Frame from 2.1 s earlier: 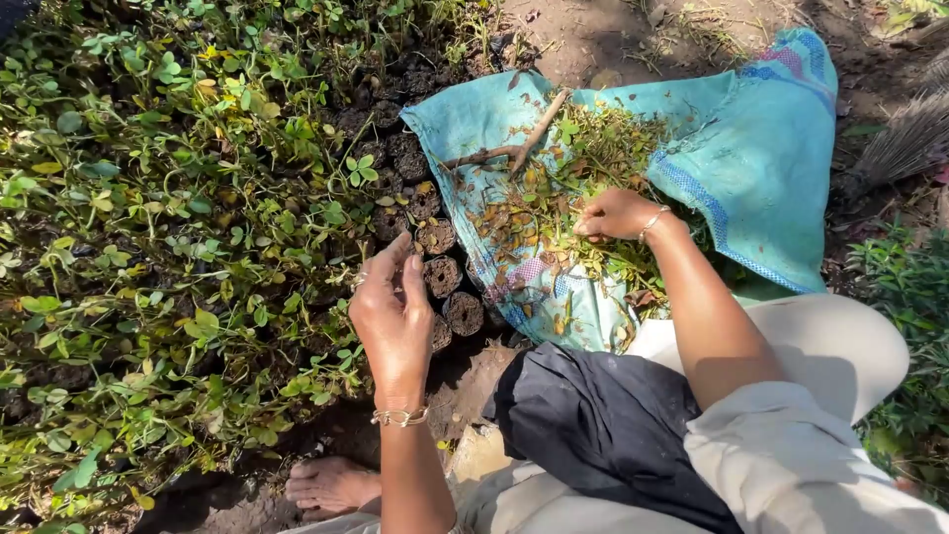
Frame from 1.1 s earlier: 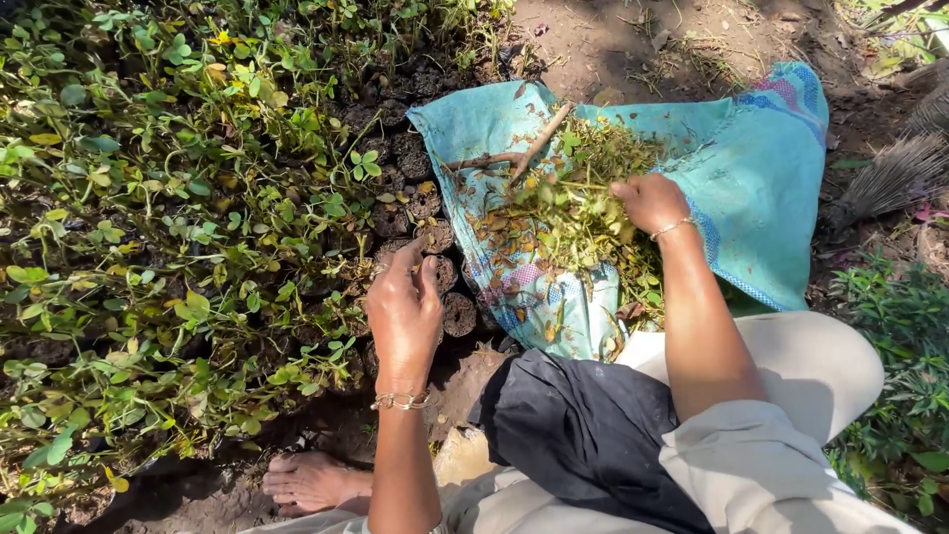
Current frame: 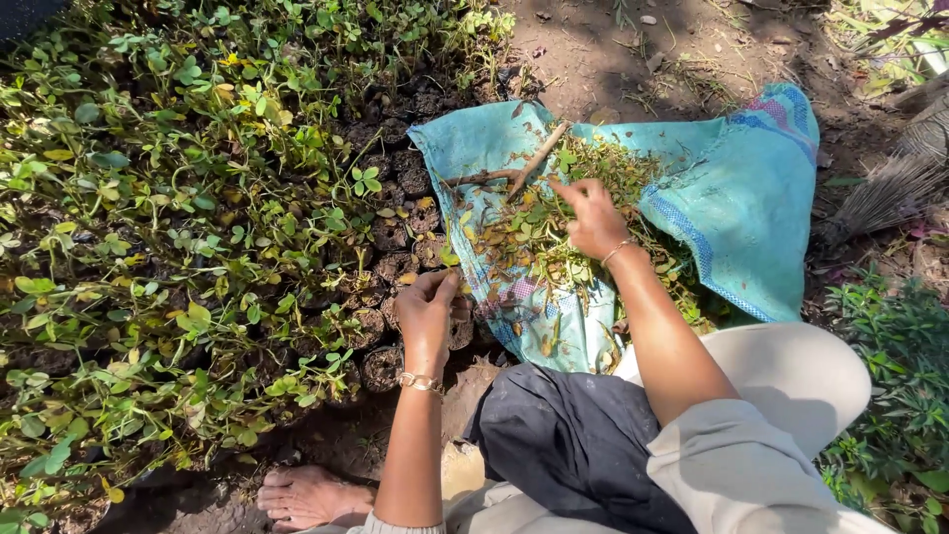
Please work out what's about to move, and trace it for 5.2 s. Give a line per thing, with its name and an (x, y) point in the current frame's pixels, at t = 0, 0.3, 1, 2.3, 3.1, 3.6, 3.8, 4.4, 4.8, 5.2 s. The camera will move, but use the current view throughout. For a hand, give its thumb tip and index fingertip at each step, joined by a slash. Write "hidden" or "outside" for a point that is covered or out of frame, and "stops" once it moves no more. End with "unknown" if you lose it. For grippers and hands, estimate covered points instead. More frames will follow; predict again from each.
bunch of thin green stem cuttings: (449, 255) (449, 253) (466, 255) (483, 293) (434, 260) (429, 257) (434, 251) (468, 261) (445, 245) (458, 244)
left hand: (451, 277)/(456, 276) (450, 280)/(449, 274) (470, 280)/(467, 272) (469, 326)/(477, 330) (433, 297)/(436, 294) (429, 292)/(426, 277) (435, 291)/(435, 282) (466, 290)/(471, 286) (445, 275)/(447, 265) (457, 282)/(454, 276)
right hand: (578, 217)/(546, 181) (588, 161)/(590, 163) (537, 207)/(526, 212) (497, 298)/(479, 268) (563, 208)/(564, 211) (659, 153)/(648, 158) (638, 164)/(630, 162) (497, 274)/(488, 273) (511, 214)/(522, 173) (467, 246)/(477, 250)

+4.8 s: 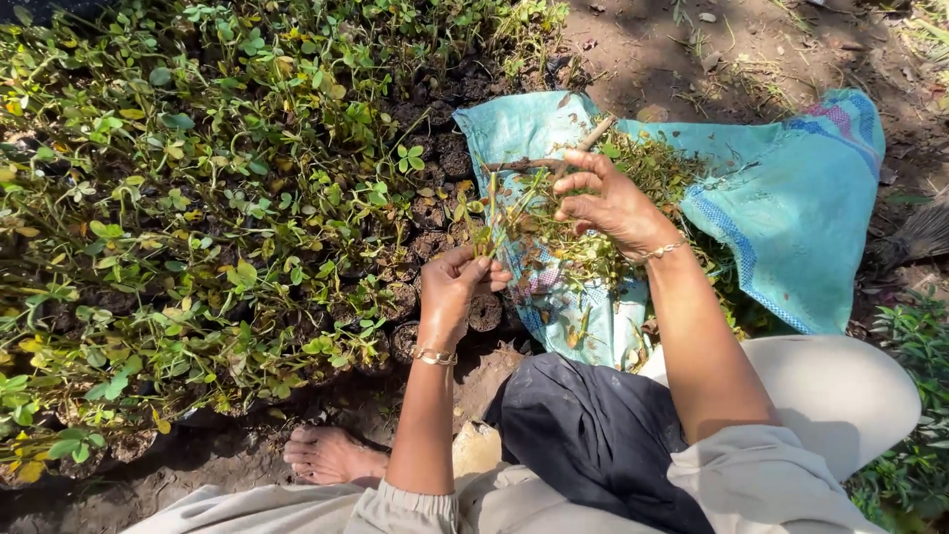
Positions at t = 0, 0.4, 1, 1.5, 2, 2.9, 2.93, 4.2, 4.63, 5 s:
bunch of thin green stem cuttings: (485, 230) (498, 230) (499, 237) (472, 191) (452, 124) (416, 143) (414, 144) hidden hidden hidden
left hand: (483, 259)/(485, 251) (494, 267)/(492, 261) (487, 277)/(496, 272) (361, 257)/(341, 231) (294, 243)/(287, 219) (306, 227)/(303, 207) (307, 227)/(303, 206) (413, 226)/(421, 209) (451, 241)/(458, 228) (493, 252)/(504, 248)
right hand: (555, 202)/(567, 163) (507, 232)/(516, 237) (496, 253)/(495, 246) (466, 203)/(467, 208) (438, 126)/(443, 150) (417, 162)/(425, 160) (414, 165)/(420, 162) (592, 233)/(587, 238) (581, 231)/(590, 219) (595, 194)/(596, 204)

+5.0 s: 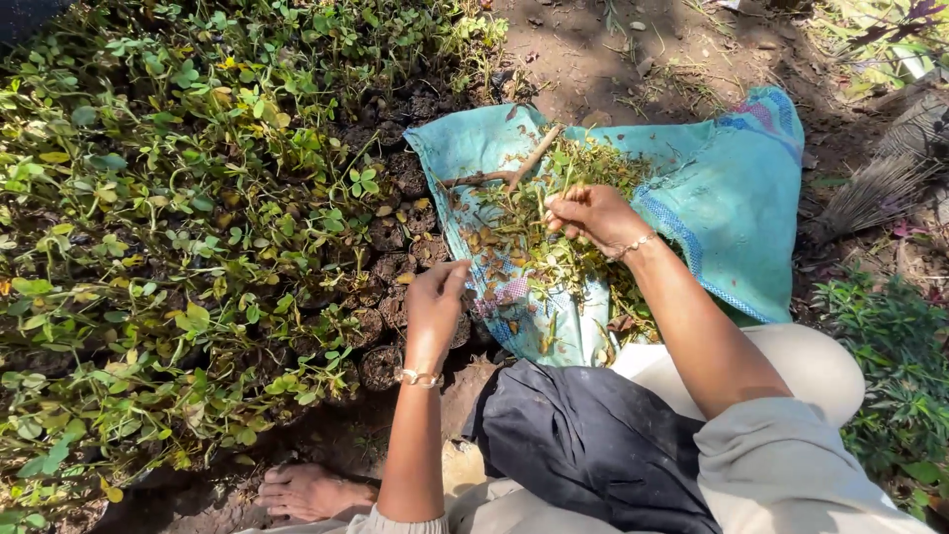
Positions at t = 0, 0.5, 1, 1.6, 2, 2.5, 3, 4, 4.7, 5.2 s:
bunch of cuttings with yellow and green leaves: (540, 200) (499, 229) (480, 224) (477, 229) (472, 236) (425, 241) (417, 237) stops
left hand: (457, 271)/(467, 265) (491, 277)/(493, 288) (461, 272)/(468, 276) (479, 269)/(477, 269) (473, 270)/(469, 267) (427, 271)/(420, 268) stops
right hand: (553, 203)/(555, 213) (569, 229)/(576, 245) (617, 200)/(620, 196) (479, 252)/(498, 266) (506, 240)/(510, 250) (557, 272)/(555, 254) (571, 309)/(584, 301) (585, 251)/(592, 256) (553, 233)/(552, 231) (567, 223)/(580, 236)

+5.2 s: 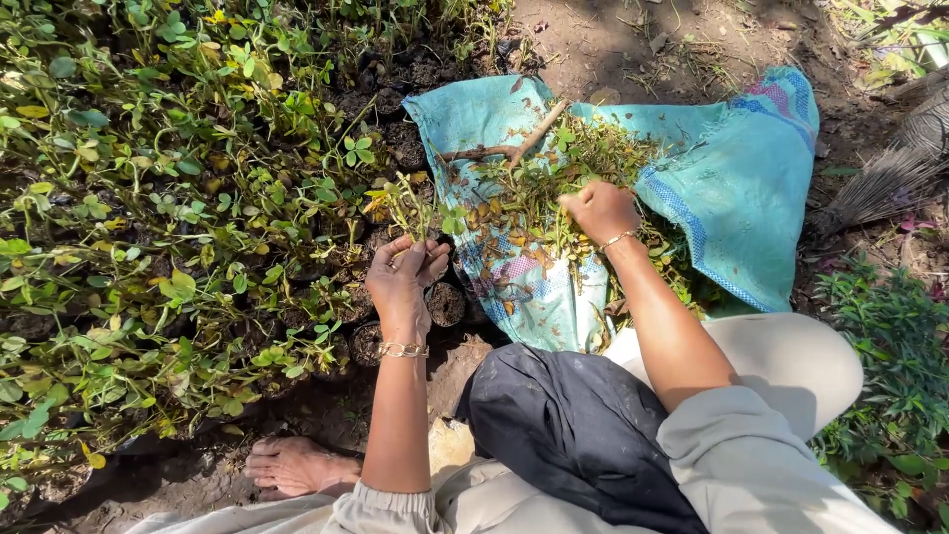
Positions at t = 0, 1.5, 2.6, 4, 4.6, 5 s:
bunch of cuttings with yellow and green leaves: (412, 209) (468, 212) (432, 215) (397, 185) (367, 184) (354, 199)
left hand: (416, 244)/(409, 242) (463, 251)/(459, 246) (444, 247)/(433, 242) (387, 245)/(350, 222) (273, 217)/(246, 199) (270, 210)/(241, 194)
right hand: (568, 203)/(581, 217) (469, 231)/(474, 232) (436, 289)/(459, 236) (393, 205)/(401, 202) (376, 181)/(383, 176) (369, 195)/(366, 193)

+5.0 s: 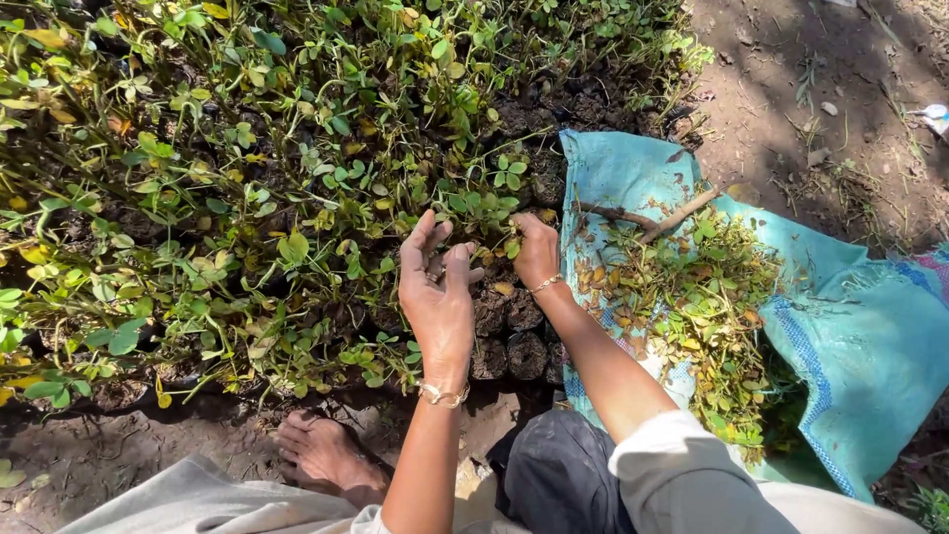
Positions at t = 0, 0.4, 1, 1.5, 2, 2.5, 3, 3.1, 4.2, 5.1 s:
bunch of leafy green cuttings: hidden hidden hidden hidden (763, 305) (789, 287) (750, 304) (718, 304) (599, 279) (650, 284)
left hand: (458, 249)/(431, 217) (460, 245)/(434, 213) (477, 261)/(464, 233) (554, 295)/(551, 266) (611, 335)/(606, 313) (604, 332)/(602, 313) (657, 365)/(652, 352) (669, 372)/(663, 352) (598, 327)/(593, 306) (611, 338)/(606, 326)
right hand: (508, 227)/(507, 225) (504, 230)/(501, 216) (531, 247)/(532, 210) (673, 299)/(677, 305) (767, 309)/(781, 343) (810, 288)/(811, 310) (737, 314)/(735, 327) (704, 322)/(700, 329) (760, 277)/(763, 277) (643, 319)/(647, 314)

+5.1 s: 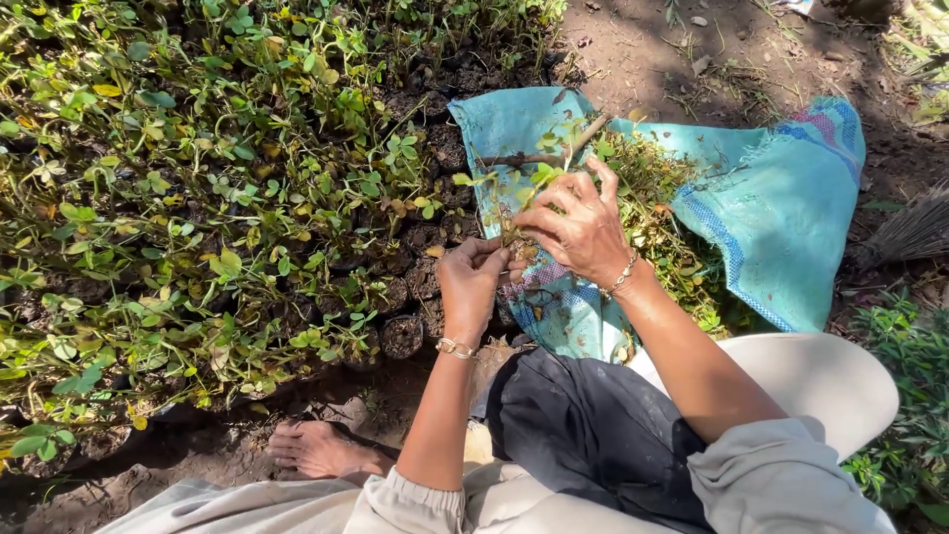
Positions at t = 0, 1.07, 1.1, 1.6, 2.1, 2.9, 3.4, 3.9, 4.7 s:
bunch of leafy green cuttings: (519, 193) (453, 179) (452, 180) (439, 185) (466, 187) (466, 180) (443, 193) (433, 229) (441, 218)
left hand: (504, 251)/(502, 244) (445, 235)/(440, 228) (446, 236)/(440, 229) (442, 233)/(436, 226) (464, 239)/(461, 225) (442, 246)/(441, 226) (343, 232)/(321, 210) (350, 227)/(330, 206) (370, 220)/(354, 199)
right hand: (522, 224)/(523, 219) (523, 216)/(508, 182) (520, 208)/(511, 181) (496, 209)/(499, 202) (488, 209)/(490, 196) (452, 213)/(453, 204) (432, 214)/(438, 202) (454, 236)/(450, 237) (480, 204)/(466, 187)

